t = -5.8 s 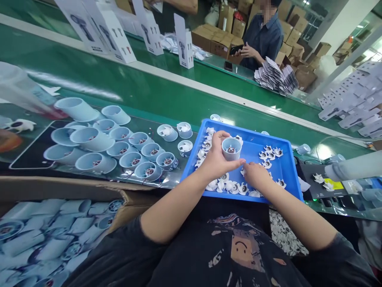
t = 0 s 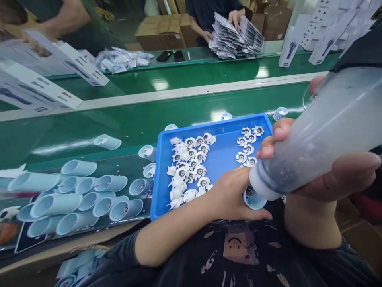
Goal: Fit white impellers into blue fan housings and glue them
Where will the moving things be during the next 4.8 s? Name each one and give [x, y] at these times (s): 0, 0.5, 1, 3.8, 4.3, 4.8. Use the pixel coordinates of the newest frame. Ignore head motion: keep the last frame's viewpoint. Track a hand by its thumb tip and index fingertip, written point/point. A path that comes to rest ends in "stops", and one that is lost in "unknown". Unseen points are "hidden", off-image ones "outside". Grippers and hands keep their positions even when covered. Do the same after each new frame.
translucent glue dispenser bottle: [322, 132] [307, 143] [316, 141] [316, 141] [320, 137] [319, 139]
light blue fan housing: [255, 196] [258, 199] [211, 167] hidden hidden hidden
light blue fan housing: [107, 142] [107, 142] [107, 142] [76, 130] [219, 180] [251, 203]
left hand: [271, 215]/[265, 186] [277, 210]/[270, 191] [222, 175]/[215, 156] [94, 138]/[70, 120] [219, 192]/[231, 165] [265, 210]/[261, 196]

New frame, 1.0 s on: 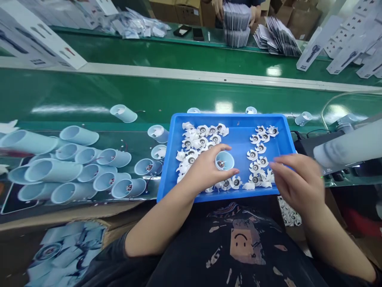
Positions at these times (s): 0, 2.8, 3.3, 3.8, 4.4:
translucent glue dispenser bottle: [352, 145] [352, 145] [354, 151] [359, 155] [350, 151]
light blue fan housing: [124, 113] [84, 96] [244, 178] [273, 205] [214, 160]
left hand: [236, 171]/[229, 151] [103, 108]/[79, 84] [239, 188]/[255, 164] [281, 214]/[278, 199] [226, 168]/[220, 147]

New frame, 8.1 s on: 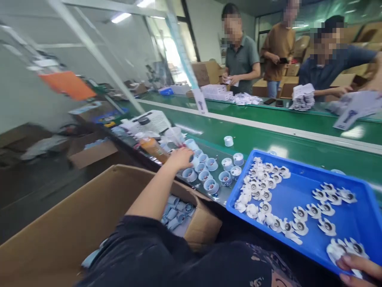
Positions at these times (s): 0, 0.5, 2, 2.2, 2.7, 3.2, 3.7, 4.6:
light blue fan housing: [193, 159] [263, 156] [341, 268] [294, 220] [266, 188] [273, 201] [270, 197] [282, 222]
left hand: [191, 165]/[195, 155] [265, 171]/[270, 142] outside/[361, 263] [303, 242]/[305, 206] [278, 198]/[273, 182] [281, 216]/[281, 195] [278, 210]/[278, 192] [292, 246]/[293, 211]

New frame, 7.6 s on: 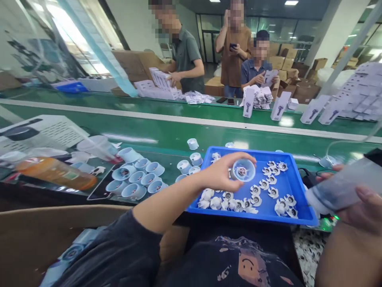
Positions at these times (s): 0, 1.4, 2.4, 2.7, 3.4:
translucent glue dispenser bottle: [346, 185] [327, 203] stops
light blue fan housing: [242, 171] [198, 169] [192, 171] [200, 171] [243, 203]
left hand: [245, 186]/[255, 164] [206, 166]/[200, 160] [191, 165]/[192, 160] [210, 176]/[198, 162] [248, 209]/[251, 194]

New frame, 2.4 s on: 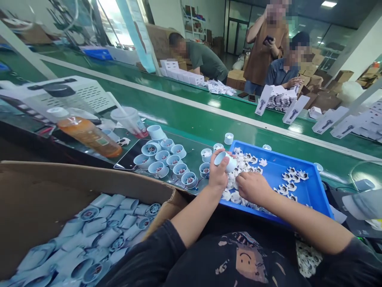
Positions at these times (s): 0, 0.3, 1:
light blue fan housing: [224, 162] [234, 164] [270, 204]
left hand: [229, 157]/[223, 151] [245, 171]/[231, 155] [274, 210]/[279, 197]
right hand: [238, 188]/[238, 185] [273, 198]/[267, 193] [274, 204]/[271, 202]

